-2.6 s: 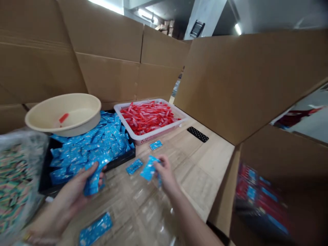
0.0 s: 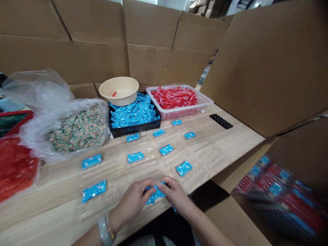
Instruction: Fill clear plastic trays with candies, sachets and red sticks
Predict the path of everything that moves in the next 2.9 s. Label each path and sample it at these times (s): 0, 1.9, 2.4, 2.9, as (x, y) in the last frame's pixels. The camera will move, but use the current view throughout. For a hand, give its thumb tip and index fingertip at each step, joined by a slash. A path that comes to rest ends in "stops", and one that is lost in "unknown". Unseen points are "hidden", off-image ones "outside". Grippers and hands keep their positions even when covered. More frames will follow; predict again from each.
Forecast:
blue sachet: (156, 192) (183, 170) stops
left hand: (156, 189)/(157, 192) (195, 144)/(194, 135) (129, 110)/(127, 108) (136, 120)/(134, 115)

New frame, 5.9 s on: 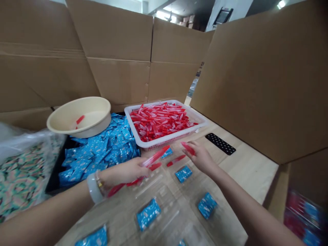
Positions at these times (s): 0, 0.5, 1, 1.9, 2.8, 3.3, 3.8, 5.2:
red stick: (188, 148) (214, 177) (201, 188) (196, 184) stops
red stick: hidden hidden (166, 199) (166, 230) stops
red stick: hidden hidden hidden (248, 224) (224, 230) stops
red stick: hidden hidden hidden (258, 210) (201, 232) (109, 206) (101, 213) (101, 213)
right hand: (179, 155)/(172, 147) (211, 182)/(206, 177) (208, 192)/(198, 187) (254, 212)/(248, 205) outside/(190, 216) (164, 149)/(166, 139) unknown

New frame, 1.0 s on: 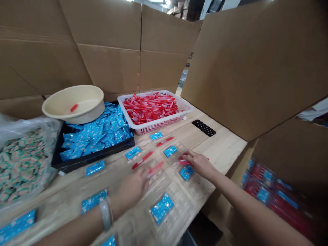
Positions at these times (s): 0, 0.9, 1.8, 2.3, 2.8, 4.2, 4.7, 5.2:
red stick: (155, 169) (155, 190) stops
red stick: hidden (216, 181) (198, 187) stops
red stick: hidden (225, 171) (179, 182) (109, 178) (102, 183) stops
red stick: hidden hidden hidden hidden hidden hidden (98, 209) (113, 195)
red stick: hidden hidden hidden hidden hidden (159, 97) (114, 162) outside
red stick: hidden hidden hidden hidden hidden (167, 105) (140, 161) outside
left hand: (151, 184)/(155, 175) (206, 241)/(210, 221) (166, 214)/(171, 189) (96, 187)/(104, 177) (106, 123)/(113, 120) unknown
right hand: (188, 161)/(181, 159) (219, 171)/(217, 168) (178, 185)/(171, 173) (153, 129)/(156, 122) unknown

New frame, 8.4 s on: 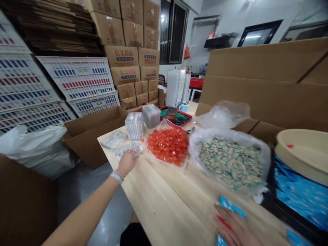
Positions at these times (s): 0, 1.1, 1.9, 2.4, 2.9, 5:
thin stack of clear plastic trays: (129, 150) (125, 151) (123, 153) (147, 186) (163, 198) (127, 154)
clear plastic tray: hidden hidden hidden (158, 166) (165, 166) hidden
left hand: (142, 158)/(142, 156) (130, 166)/(131, 157) (129, 166)/(130, 166) (135, 169)/(136, 156) (158, 221)/(160, 223) unknown

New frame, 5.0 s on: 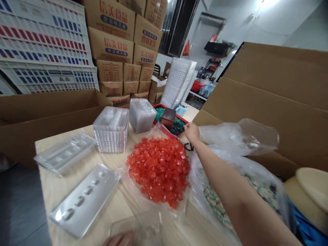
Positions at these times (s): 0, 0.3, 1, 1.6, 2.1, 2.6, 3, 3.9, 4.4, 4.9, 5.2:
thin stack of clear plastic trays: (86, 199) (86, 199) (86, 199) (86, 199) (86, 199) (86, 199) (86, 199) (86, 199) (86, 199) (86, 199) (81, 205)
clear plastic tray: hidden hidden outside hidden hidden hidden outside outside (193, 239) (202, 225) (202, 225)
clear plastic tray: hidden (138, 239) outside hidden hidden hidden outside outside outside outside outside
right hand: (186, 124)/(184, 127) (168, 203)/(161, 201) outside (181, 137)/(177, 135) (181, 133)/(182, 136) (184, 140)/(181, 136) outside outside outside outside outside

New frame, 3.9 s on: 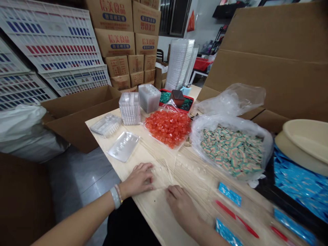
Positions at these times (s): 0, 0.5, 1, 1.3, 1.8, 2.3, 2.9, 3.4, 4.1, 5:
thin stack of clear plastic trays: (124, 146) (124, 146) (124, 146) (123, 144) (124, 143) (119, 138) (120, 138) (118, 137) (109, 131) (109, 131)
clear plastic tray: (191, 171) (193, 171) (200, 169) stops
clear plastic tray: (159, 174) (155, 159) (163, 173) (158, 183) (152, 178) (152, 178) (152, 178) (152, 178) (152, 178) (158, 189)
clear plastic tray: hidden hidden hidden hidden hidden hidden hidden (139, 150) (140, 149) (125, 157)
short stack of ridged clear trays: (106, 125) (106, 125) (106, 125) (106, 125) (106, 125) (106, 125) (106, 125) (106, 125) (101, 118) (102, 117)
left hand: (153, 191)/(152, 185) (154, 172)/(154, 175) (157, 174)/(160, 178) (134, 158)/(133, 150) (124, 154)/(126, 147) (122, 147)/(123, 149) (125, 149)/(124, 149) (125, 148)/(125, 149) (102, 126)/(102, 121) (130, 159)/(135, 152)
right hand: (171, 198)/(164, 193) (188, 175)/(186, 176) (162, 167)/(162, 167) (167, 178)/(170, 172) (134, 148)/(131, 146) (133, 143)/(131, 136) (141, 154)/(140, 151) (134, 152)/(130, 146) (150, 140)/(147, 141) (141, 178)/(143, 167)

